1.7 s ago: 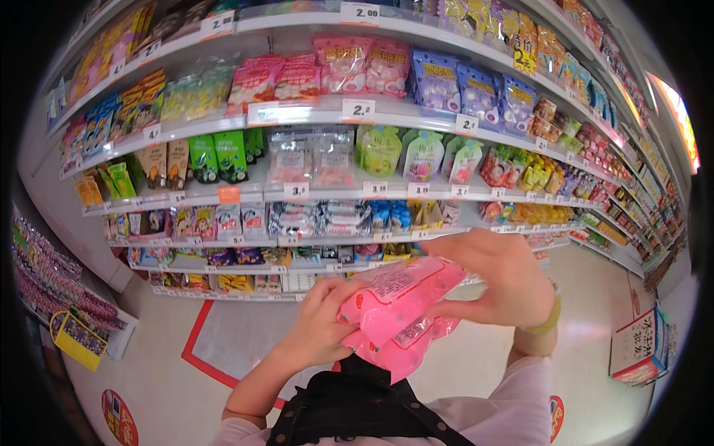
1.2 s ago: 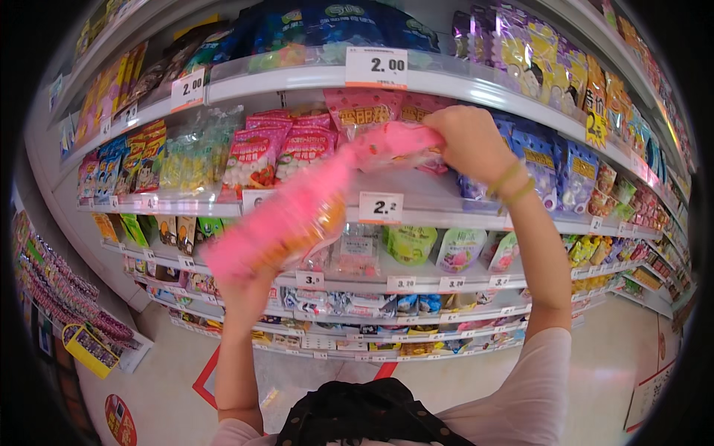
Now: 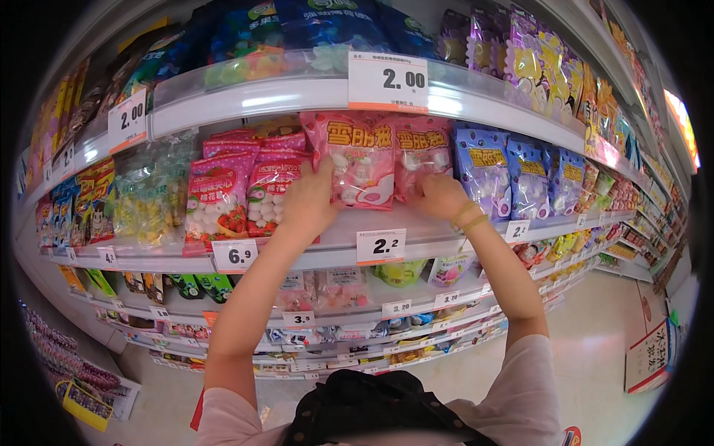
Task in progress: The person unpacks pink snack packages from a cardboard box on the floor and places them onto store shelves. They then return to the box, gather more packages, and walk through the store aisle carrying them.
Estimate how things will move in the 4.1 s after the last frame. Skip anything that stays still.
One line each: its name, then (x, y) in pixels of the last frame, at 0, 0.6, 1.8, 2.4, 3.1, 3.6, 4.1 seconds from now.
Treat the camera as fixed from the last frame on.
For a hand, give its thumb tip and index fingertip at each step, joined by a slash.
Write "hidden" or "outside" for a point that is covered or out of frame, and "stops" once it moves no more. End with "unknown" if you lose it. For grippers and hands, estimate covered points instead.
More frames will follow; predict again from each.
left hand: (339, 207)/(327, 170) (356, 206)/(329, 181) outside unknown
right hand: (410, 196)/(420, 190) (403, 209)/(411, 201) unknown

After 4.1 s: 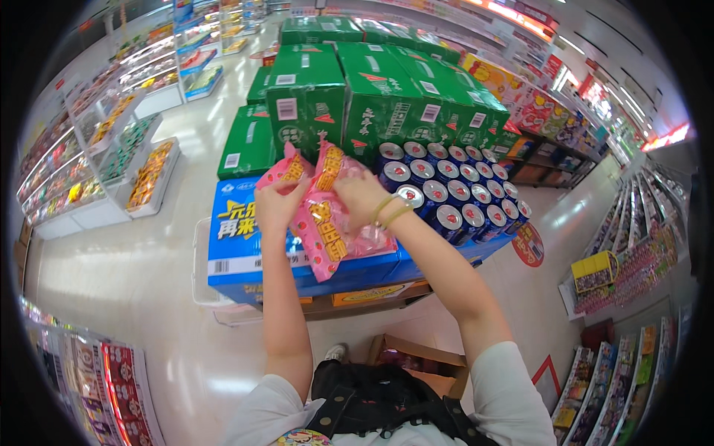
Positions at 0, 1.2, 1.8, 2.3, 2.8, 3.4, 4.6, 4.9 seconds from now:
pink marshmallow bag: (335, 229) outside hidden hidden hidden hidden hidden hidden
pink marshmallow bag: (332, 169) outside hidden hidden hidden hidden hidden hidden
pink marshmallow bag: (286, 175) outside hidden hidden hidden hidden hidden hidden
left hand: (304, 186)/(291, 187) (603, 421)/(601, 418) (611, 442)/(609, 440) unknown
right hand: (355, 232)/(337, 193) outside unknown

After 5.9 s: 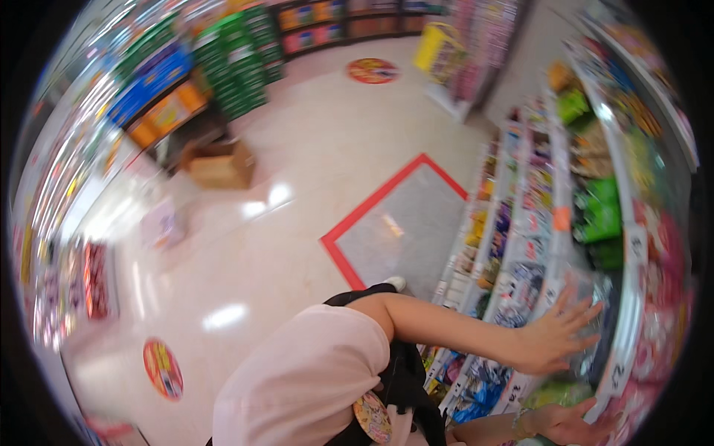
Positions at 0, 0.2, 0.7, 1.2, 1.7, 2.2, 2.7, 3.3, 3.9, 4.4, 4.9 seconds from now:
white plastic basket: (163, 225) (163, 225) (163, 225) (163, 225) (163, 225) (164, 222) (170, 207) stops
open cardboard box: (219, 164) (219, 164) (219, 164) (219, 164) (215, 167) (204, 176) (208, 178) (206, 178) (196, 177) stops
pink marshmallow bag: hidden hidden hidden hidden hidden (202, 183) (202, 183) (202, 183) (205, 190) (186, 183) (187, 185)
left hand: (559, 370)/(593, 332) (422, 292)/(428, 259) (228, 246)/(216, 234) (182, 246)/(173, 249) (187, 229)/(178, 231) (175, 224)/(174, 223) (185, 218)/(183, 216) (214, 193)/(213, 191) (198, 191)/(193, 188) (188, 189)/(177, 192) (191, 195)/(194, 189)
right hand: (601, 394)/(623, 413) (545, 318)/(579, 307) (210, 200)/(206, 183) (198, 172)/(200, 169) (216, 165)/(223, 154) (208, 200)/(202, 198) (205, 195)/(209, 187) (214, 190)/(212, 190) (212, 192)/(214, 189) (192, 178)/(193, 179) (190, 174)/(195, 175)

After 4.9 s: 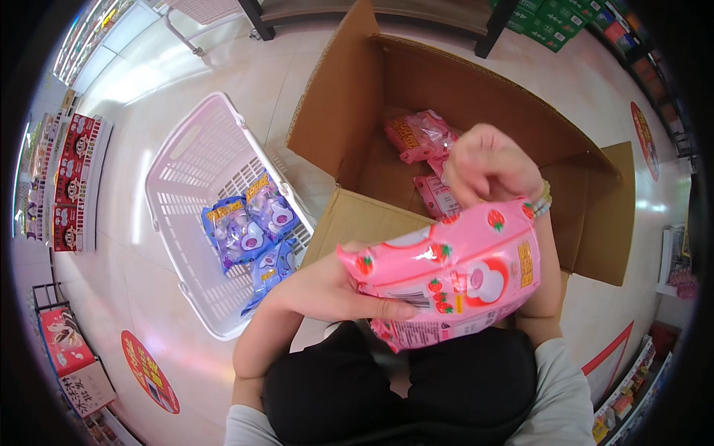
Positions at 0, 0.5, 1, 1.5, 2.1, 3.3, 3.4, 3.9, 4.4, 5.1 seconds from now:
pink marshmallow bag: (446, 273) (395, 162) (423, 181) (351, 146) (267, 217) stops
pink marshmallow bag: hidden hidden hidden hidden hidden (520, 129) (542, 134) (84, 255) hidden hidden
pink marshmallow bag: hidden hidden hidden hidden hidden hidden hidden hidden (199, 202) (213, 177)
pink marshmallow bag: hidden hidden hidden hidden hidden hidden (389, 123) (217, 196) (208, 199) (277, 204)
left hand: (407, 315)/(430, 258) (334, 232)/(336, 182) (358, 264)/(363, 206) (257, 261)/(240, 208) (236, 288)/(211, 233) (234, 254)/(187, 186) (318, 301)/(210, 175) (127, 273)/(121, 259) (212, 275)/(199, 230) (261, 272)/(253, 229)
right hand: (467, 157)/(491, 191) (485, 169)/(479, 146) (527, 130)/(517, 111) (516, 100)/(496, 97) (438, 129)/(437, 122) (521, 121)/(505, 125) (522, 151)/(497, 146) (260, 176)/(220, 167) (264, 229)/(235, 199) (316, 190)/(307, 174)

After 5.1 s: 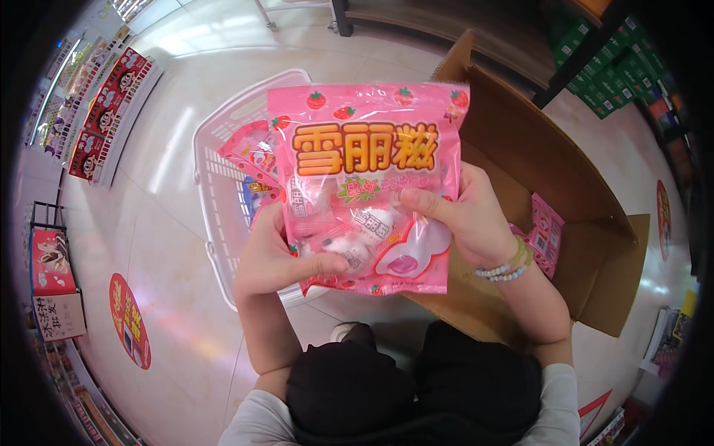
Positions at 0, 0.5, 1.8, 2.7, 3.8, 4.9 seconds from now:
pink marshmallow bag: (368, 190) (217, 163) (246, 154) (178, 189) (119, 240) (305, 177)
pink marshmallow bag: hidden (542, 226) (451, 182) (511, 172) (312, 201) (312, 201)
pink marshmallow bag: hidden (517, 255) (517, 255) (517, 255) (521, 203) (497, 203)
left hand: (330, 251)/(328, 207) (182, 212)/(190, 181) (205, 182)/(220, 159) (162, 224)/(163, 176) (114, 285)/(109, 231) (280, 181)/(282, 166)
right hand: (415, 188)/(404, 171) (535, 226)/(552, 225) (447, 190)/(456, 161) (547, 198)/(546, 193) (514, 224)/(526, 207) (504, 206)/(500, 201)

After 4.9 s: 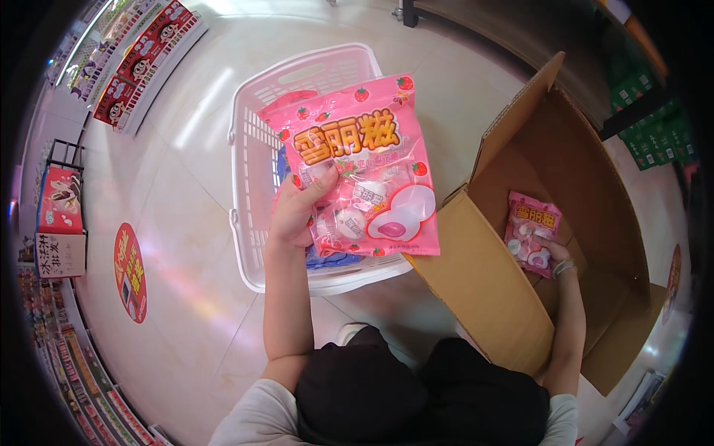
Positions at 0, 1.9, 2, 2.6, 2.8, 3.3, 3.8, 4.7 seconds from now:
pink marshmallow bag: (359, 169) (502, 258) (504, 259) (496, 247) (460, 223) (439, 240) (450, 245) (461, 247)
pink marshmallow bag: (531, 232) (473, 199) (473, 198) (546, 299) (546, 263) (521, 277) (508, 277) (510, 302)
left hand: (332, 168)/(335, 151) (476, 278)/(475, 218) (476, 288)/(477, 217) (447, 282)/(455, 207) (403, 240)/(398, 167) (414, 245)/(408, 191) (465, 272)/(466, 204) (429, 239)/(418, 213)
right hand: (538, 237)/(534, 231) (522, 270)/(520, 249) (523, 269)/(521, 248) (536, 264)/(534, 249) (543, 274)/(559, 235) (518, 280)/(520, 243) (492, 281)/(527, 230) (523, 268)/(533, 230)

